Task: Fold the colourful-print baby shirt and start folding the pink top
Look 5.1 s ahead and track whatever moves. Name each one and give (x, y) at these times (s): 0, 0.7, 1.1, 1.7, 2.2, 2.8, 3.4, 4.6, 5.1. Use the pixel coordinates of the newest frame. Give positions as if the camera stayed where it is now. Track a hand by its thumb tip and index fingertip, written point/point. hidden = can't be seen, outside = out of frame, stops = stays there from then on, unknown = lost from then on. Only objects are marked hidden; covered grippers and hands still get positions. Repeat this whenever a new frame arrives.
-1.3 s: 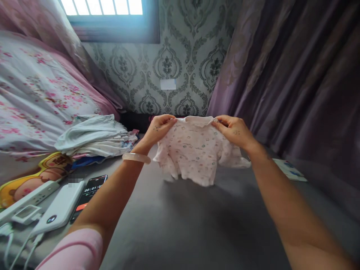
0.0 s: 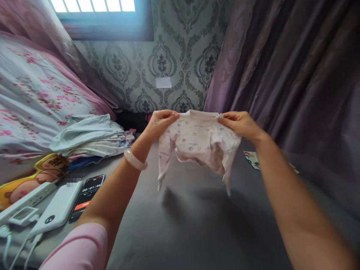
white long-sleeved baby shirt with pastel print: (198, 140) (197, 164) (191, 200) (192, 197) (191, 185) (191, 183) (191, 179) stops
left hand: (180, 117)/(181, 119) (161, 132)/(166, 122) (167, 138)/(168, 141) (175, 159)/(175, 161) (177, 152)/(177, 154) (183, 150)/(181, 153) (173, 152)/(170, 148) (135, 170)/(143, 164) (154, 154)/(154, 154)
right hand: (219, 121)/(215, 123) (237, 137)/(228, 128) (216, 146)/(212, 144) (199, 161)/(199, 163) (200, 153)/(199, 154) (197, 152)/(197, 152) (214, 152)/(213, 155) (250, 174)/(251, 173) (247, 173)/(250, 179)

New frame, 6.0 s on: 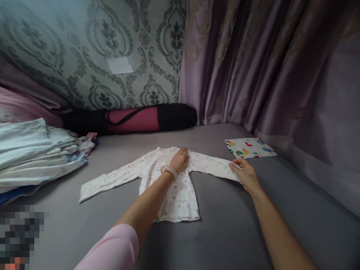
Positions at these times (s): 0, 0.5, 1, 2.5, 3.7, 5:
left hand: (189, 156)/(189, 150) (192, 158)/(189, 150) (191, 158)/(190, 154) (189, 158)/(191, 152) (89, 182)/(87, 183) (141, 157)/(143, 154)
right hand: (232, 164)/(234, 163) (238, 168)/(234, 167) (210, 157)/(207, 157) (220, 169)/(225, 161) (144, 161)/(144, 156) (144, 166)/(144, 155)

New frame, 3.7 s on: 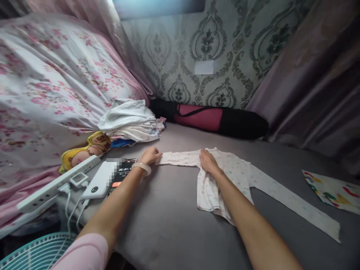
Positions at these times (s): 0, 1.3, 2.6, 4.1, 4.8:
left hand: (161, 154)/(159, 154) (205, 152)/(204, 149) (164, 152)/(162, 148) (202, 211)/(203, 208) (192, 194)/(192, 198)
right hand: (201, 155)/(200, 151) (200, 159)/(201, 150) (200, 156)/(201, 150) (262, 242)/(253, 235) (278, 239)/(258, 237)

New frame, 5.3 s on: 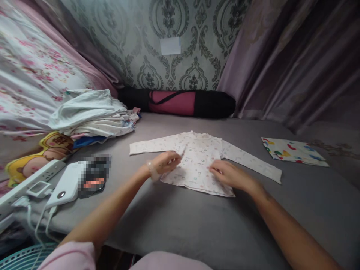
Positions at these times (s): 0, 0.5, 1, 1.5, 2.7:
left hand: (179, 161)/(181, 163) (189, 146)/(194, 140) (199, 154)/(197, 144) (223, 157)/(223, 156) (234, 152)/(225, 158)
right hand: (211, 169)/(211, 174) (191, 160)/(189, 150) (190, 204)/(181, 186) (226, 172)/(228, 179) (208, 164)/(204, 159)

